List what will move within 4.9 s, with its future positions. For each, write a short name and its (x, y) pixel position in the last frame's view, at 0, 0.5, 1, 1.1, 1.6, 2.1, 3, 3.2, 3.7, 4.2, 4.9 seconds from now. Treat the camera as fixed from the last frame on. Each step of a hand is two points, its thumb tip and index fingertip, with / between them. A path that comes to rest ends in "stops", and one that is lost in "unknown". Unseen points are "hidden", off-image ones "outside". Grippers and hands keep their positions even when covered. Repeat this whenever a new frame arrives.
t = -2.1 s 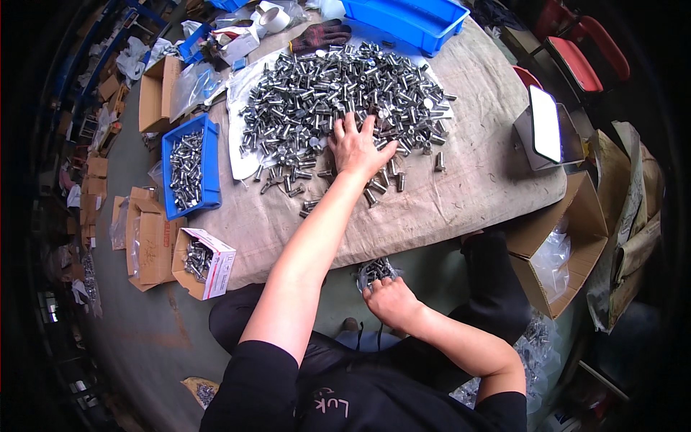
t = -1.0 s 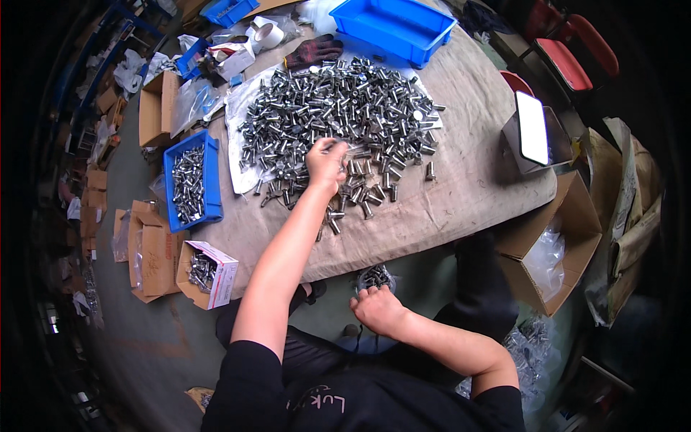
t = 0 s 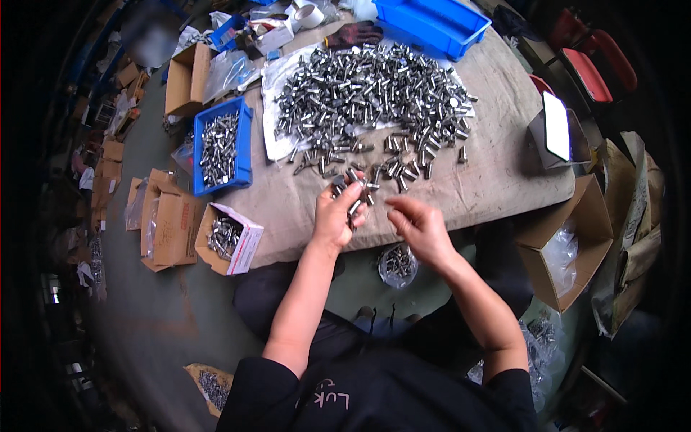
handful of steel bolts: (353, 194) (347, 279) (348, 291) (349, 293) (342, 301) (350, 300) (348, 303) (348, 303) (345, 318) (352, 322) (354, 304)
left hand: (355, 184)/(358, 175) (364, 279)/(356, 257) (357, 285)/(362, 272) (352, 284)/(360, 273) (324, 272)/(340, 271) (328, 271)/(344, 275) (334, 276)/(355, 274) (333, 278)/(356, 276) (336, 288)/(350, 310) (351, 302)/(364, 317) (352, 305)/(352, 286)
right hand: (388, 220)/(388, 204) (360, 280)/(355, 268) (364, 293)/(369, 292) (363, 301)/(366, 293) (357, 304)/(364, 295) (366, 300)/(354, 292) (364, 295)/(349, 284) (362, 293)/(357, 281) (367, 296)/(369, 288) (363, 301)/(357, 293) (353, 315)/(354, 300)

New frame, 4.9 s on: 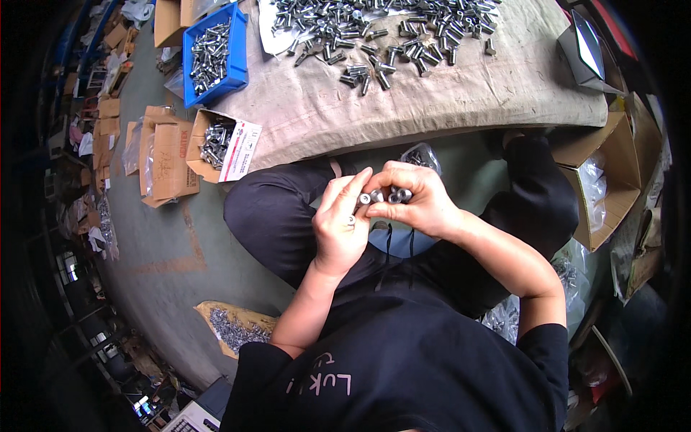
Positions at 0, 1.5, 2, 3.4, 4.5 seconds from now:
handful of steel bolts: (371, 199) (368, 206) (411, 182) (392, 178) (399, 185)
left hand: (369, 202)/(369, 173) (365, 207)/(342, 152) (260, 86)/(262, 83) (369, 172)/(375, 160) (339, 187)/(345, 169)
right hand: (370, 213)/(371, 192) (373, 208)/(363, 194) (404, 154)/(391, 160) (378, 180)/(375, 168) (392, 176)/(380, 174)

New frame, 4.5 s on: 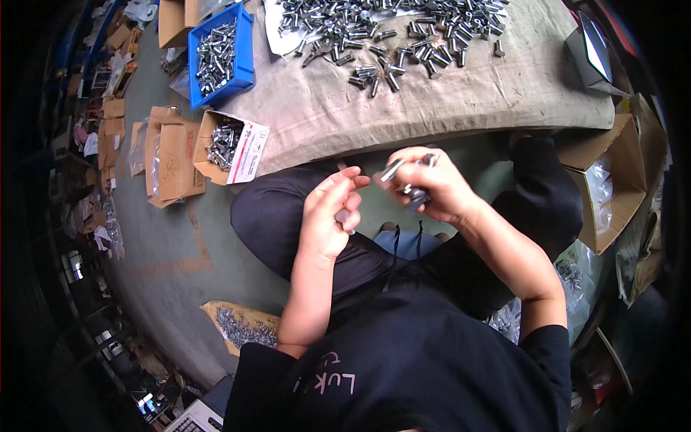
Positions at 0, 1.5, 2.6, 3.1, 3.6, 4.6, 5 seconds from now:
handful of steel bolts: (408, 186) (392, 193) (377, 198) (365, 213) (362, 216) (361, 209) (364, 216)
left hand: (348, 187)/(355, 169) (368, 195)/(366, 169) (365, 172)/(392, 169) (346, 180)/(370, 180) (357, 192)/(366, 180) (332, 179)/(360, 180) (360, 191)/(368, 185)
right hand: (402, 177)/(390, 175) (376, 200)/(374, 181) (379, 199)/(382, 184) (390, 179)/(382, 167) (389, 189)/(380, 180) (386, 194)/(382, 185) (387, 194)/(382, 177)

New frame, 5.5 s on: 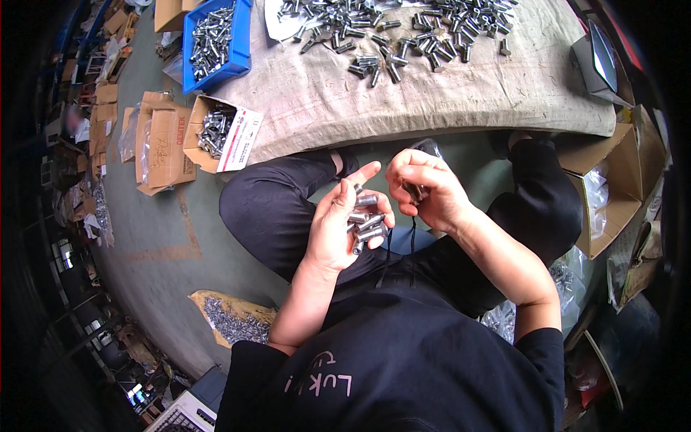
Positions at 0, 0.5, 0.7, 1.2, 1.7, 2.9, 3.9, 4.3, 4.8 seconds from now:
handful of steel bolts: (366, 221) (362, 212) (359, 212) (359, 210) (368, 221) (358, 213) (385, 205) (394, 222) (401, 224)
left hand: (345, 180)/(376, 167) (339, 176)/(368, 178) (350, 182)/(365, 180) (359, 188)/(360, 168) (345, 177)/(374, 170) (356, 189)/(361, 172) (373, 175)/(387, 175) (384, 182)/(402, 189) (393, 188)/(405, 198)
right hand: (403, 163)/(398, 172) (388, 181)/(381, 169) (385, 189)/(379, 173) (390, 183)/(382, 173) (377, 194)/(370, 187) (387, 191)/(383, 176) (392, 222)/(379, 208) (391, 237)/(377, 218) (404, 241)/(402, 219)

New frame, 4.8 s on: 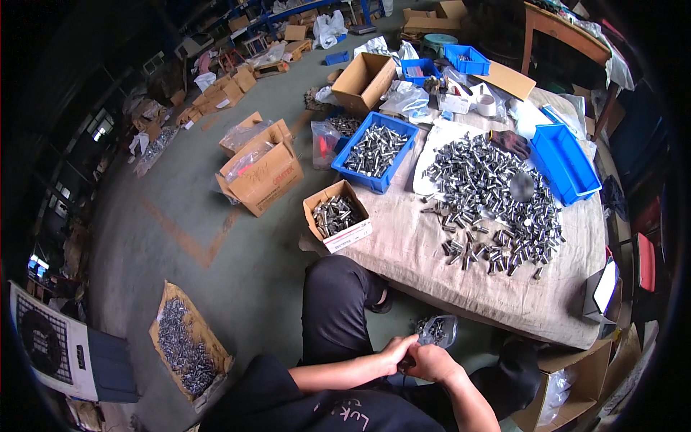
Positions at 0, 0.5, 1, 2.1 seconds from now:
handful of steel bolts: (408, 360) (410, 346) (415, 337) (412, 323)
left hand: (417, 334)/(420, 345) (419, 327)/(423, 336) (424, 328)/(427, 326) (419, 322)/(424, 311)
right hand: (405, 371)/(411, 357) (431, 330)/(424, 328) (429, 323)/(424, 317) (435, 327)/(436, 317)

